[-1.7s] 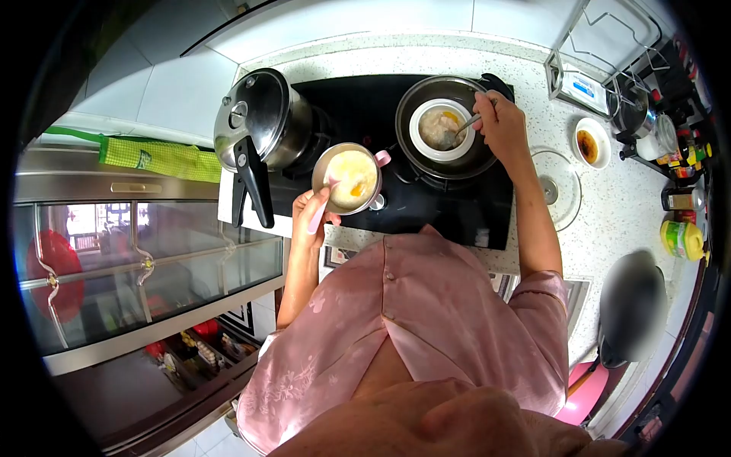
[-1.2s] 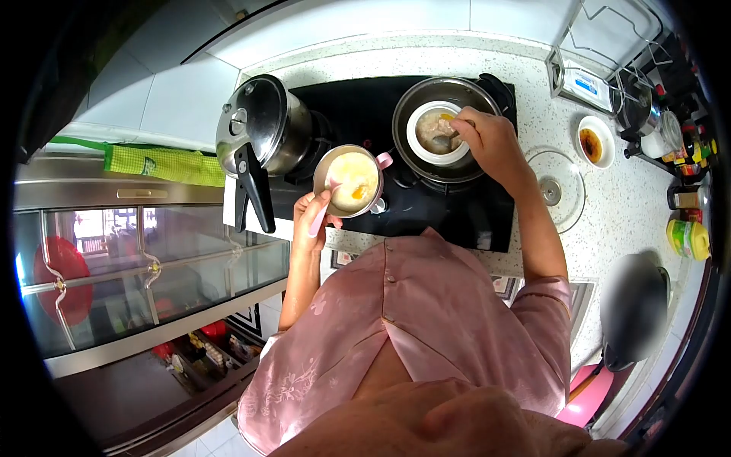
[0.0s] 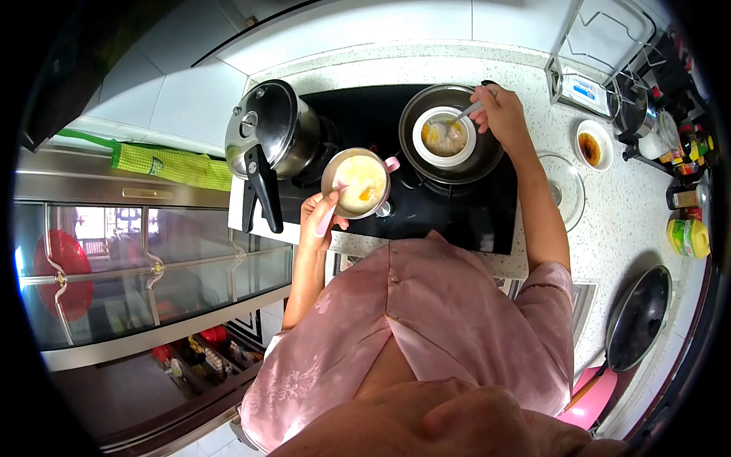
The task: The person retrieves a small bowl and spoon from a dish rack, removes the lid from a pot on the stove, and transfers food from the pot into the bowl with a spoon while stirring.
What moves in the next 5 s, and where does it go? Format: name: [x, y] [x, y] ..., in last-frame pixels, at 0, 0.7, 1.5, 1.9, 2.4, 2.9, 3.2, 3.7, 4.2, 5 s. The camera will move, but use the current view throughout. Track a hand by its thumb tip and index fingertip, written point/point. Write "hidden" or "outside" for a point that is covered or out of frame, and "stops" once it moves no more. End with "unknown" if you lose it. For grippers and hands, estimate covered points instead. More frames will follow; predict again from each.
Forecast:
small steel bowl with pink handles: [356, 183] [380, 172] [387, 167] [362, 182] [360, 185] [361, 185] [362, 183] [360, 183] [359, 184] [403, 161]
long metal spoon: [463, 115] [478, 120] [480, 115] [447, 139] [462, 134] [464, 140] [457, 141] stops
small pink-handled spoon: [330, 211] [349, 196] [360, 192] [335, 211] [335, 213] [335, 213] [335, 211] [333, 211] [332, 212] [374, 183]
left hand: [332, 192]/[345, 195] [355, 177]/[357, 193] [364, 175]/[368, 190] [338, 191]/[346, 202] [338, 194]/[347, 204] [337, 194]/[348, 198] [338, 193]/[349, 194] [337, 193]/[349, 194] [336, 193]/[348, 194] [382, 165]/[381, 185]
right hand: [479, 88]/[474, 102] [524, 97]/[512, 106] [526, 119]/[515, 115] [456, 167]/[450, 156] [487, 134]/[485, 132] [484, 141]/[485, 139] [477, 142]/[477, 141] [473, 139]/[475, 142] [479, 141]/[476, 142] [510, 150]/[496, 147]

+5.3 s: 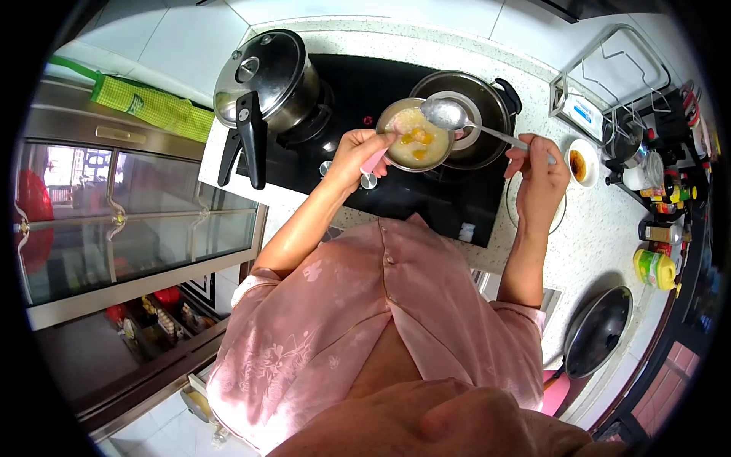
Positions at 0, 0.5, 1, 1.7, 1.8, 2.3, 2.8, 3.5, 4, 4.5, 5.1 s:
small steel bowl with pink handles: [415, 135] [358, 137] [355, 139] [356, 141] [355, 142] [356, 143] [412, 135] [364, 141] [354, 142] stops
long metal spoon: [485, 130] [480, 122] [470, 122] [464, 131] [465, 132] [481, 129] [479, 133] [474, 125] [469, 114] [469, 123] [467, 128]
small pink-handled spoon: [380, 152] [326, 166] [324, 167] [324, 167] [324, 168] [324, 169] [376, 155] [331, 168] [324, 170] stops
left hand: [391, 135]/[388, 153] [333, 145]/[345, 147] [331, 147]/[343, 150] [329, 148]/[341, 152] [329, 149]/[340, 153] [330, 148]/[342, 151] [387, 135]/[385, 153] [338, 147]/[349, 152] [329, 149]/[341, 152] stops
right hand: [538, 139]/[521, 137] [498, 128]/[497, 126] [491, 130]/[488, 126] [483, 133]/[482, 136] [484, 132]/[483, 135] [517, 130]/[504, 132] [529, 154]/[518, 146] [497, 134]/[496, 128] [488, 119]/[487, 117] [497, 127]/[491, 124] [489, 127]/[487, 131]

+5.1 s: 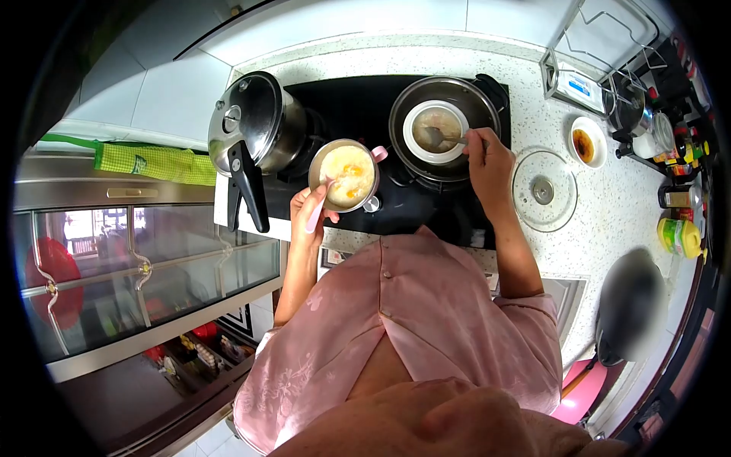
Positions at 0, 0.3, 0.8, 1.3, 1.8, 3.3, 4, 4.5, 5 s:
small steel bowl with pink handles: [345, 175] [345, 175] [345, 178] [385, 164] [378, 166] [344, 168] stops
long metal spoon: [451, 138] [452, 139] [472, 135] [468, 138] [484, 119] [459, 132] [453, 137] [457, 136] [459, 128]
small pink-handled spoon: [319, 207] [320, 208] [320, 210] [354, 190] [349, 195] [318, 201] stops
left hand: [320, 187]/[333, 188] [320, 186]/[334, 186] [320, 190]/[334, 188] [360, 172]/[369, 181] [353, 173]/[362, 185] [320, 180]/[333, 180] [319, 182]/[334, 183] stops
right hand: [473, 133]/[473, 137] [475, 130]/[474, 134] [509, 126]/[497, 130] [525, 135]/[509, 137] [535, 124]/[522, 121] [477, 115]/[471, 125] [469, 134]/[473, 134] [475, 116]/[476, 125] [480, 105]/[474, 114]

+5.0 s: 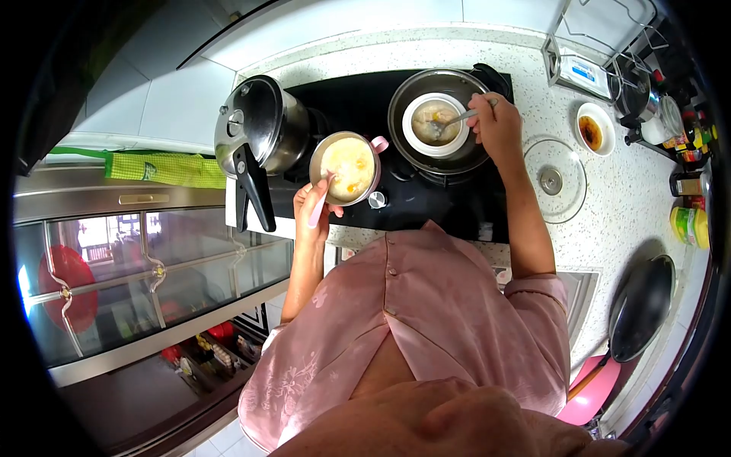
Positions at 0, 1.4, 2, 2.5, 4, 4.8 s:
small steel bowl with pink handles: [345, 168] [392, 160] [346, 170] hidden hidden [343, 173]
long metal spoon: [457, 119] [461, 108] [441, 118] [440, 115] [467, 108] [473, 112]
small pink-handled spoon: [321, 201] [361, 188] [322, 204] hidden hidden [319, 207]
left hand: [321, 180]/[335, 185] [368, 167]/[373, 184] [322, 182]/[336, 182] unknown
right hand: [477, 95]/[472, 104] [523, 76]/[507, 87] [460, 133]/[459, 128] [452, 104]/[448, 102] [501, 87]/[488, 96] [511, 92]/[498, 102]

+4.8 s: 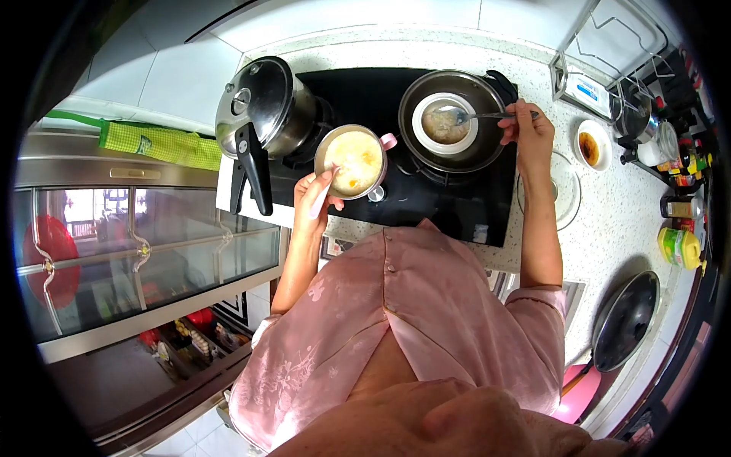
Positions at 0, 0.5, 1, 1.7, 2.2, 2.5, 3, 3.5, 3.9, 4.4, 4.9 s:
small steel bowl with pink handles: [351, 161] [352, 161] [351, 161] [407, 143] [392, 145] [355, 156] [346, 161] stops
long metal spoon: [484, 115] [465, 125] [475, 121] [467, 125] [489, 110] [456, 114] [455, 109] [458, 113] [456, 125] [481, 122] [455, 136]
small pink-handled spoon: [323, 193] [324, 191] [323, 192] [373, 168] [361, 172] [328, 186] [321, 191] stops
left hand: [326, 172]/[339, 171] [326, 171]/[339, 169] [326, 172]/[339, 171] [381, 148]/[387, 159] [368, 152]/[378, 160] [331, 166]/[344, 167] [322, 172]/[336, 173] stops
right hand: [523, 101]/[509, 109] [485, 110]/[484, 115] [504, 104]/[495, 114] [514, 133]/[506, 128] [544, 111]/[526, 112] [476, 122]/[473, 117] [474, 122]/[471, 115] [481, 104]/[480, 104] [480, 118]/[475, 122] [514, 111]/[504, 117] [475, 131]/[478, 140]

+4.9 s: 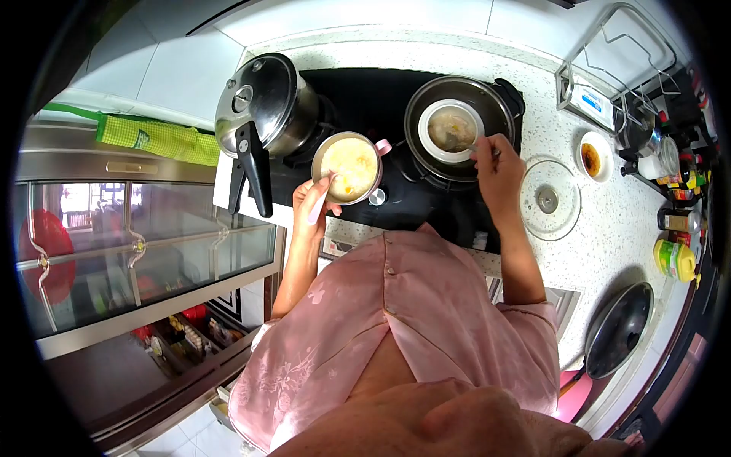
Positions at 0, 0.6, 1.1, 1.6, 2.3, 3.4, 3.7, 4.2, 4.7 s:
small steel bowl with pink handles: [347, 168] [348, 167] [348, 171] [384, 162] [379, 168] [386, 183] [374, 180] [364, 179] [366, 171]
long metal spoon: [463, 145] [470, 139] [483, 137] [500, 135] [504, 136] [452, 182] [479, 144] [469, 136] [479, 119]
small pink-handled spoon: [321, 199] [321, 199] [321, 202] [351, 189] [349, 196] [355, 207] [343, 206] [336, 207] [338, 198]
left hand: [323, 179]/[336, 177] [323, 179]/[337, 180] [324, 182]/[337, 181] [358, 167]/[362, 182] [354, 174]/[359, 191] [359, 186]/[365, 205] [345, 183]/[354, 202] [335, 187]/[348, 202] [338, 176]/[352, 187]

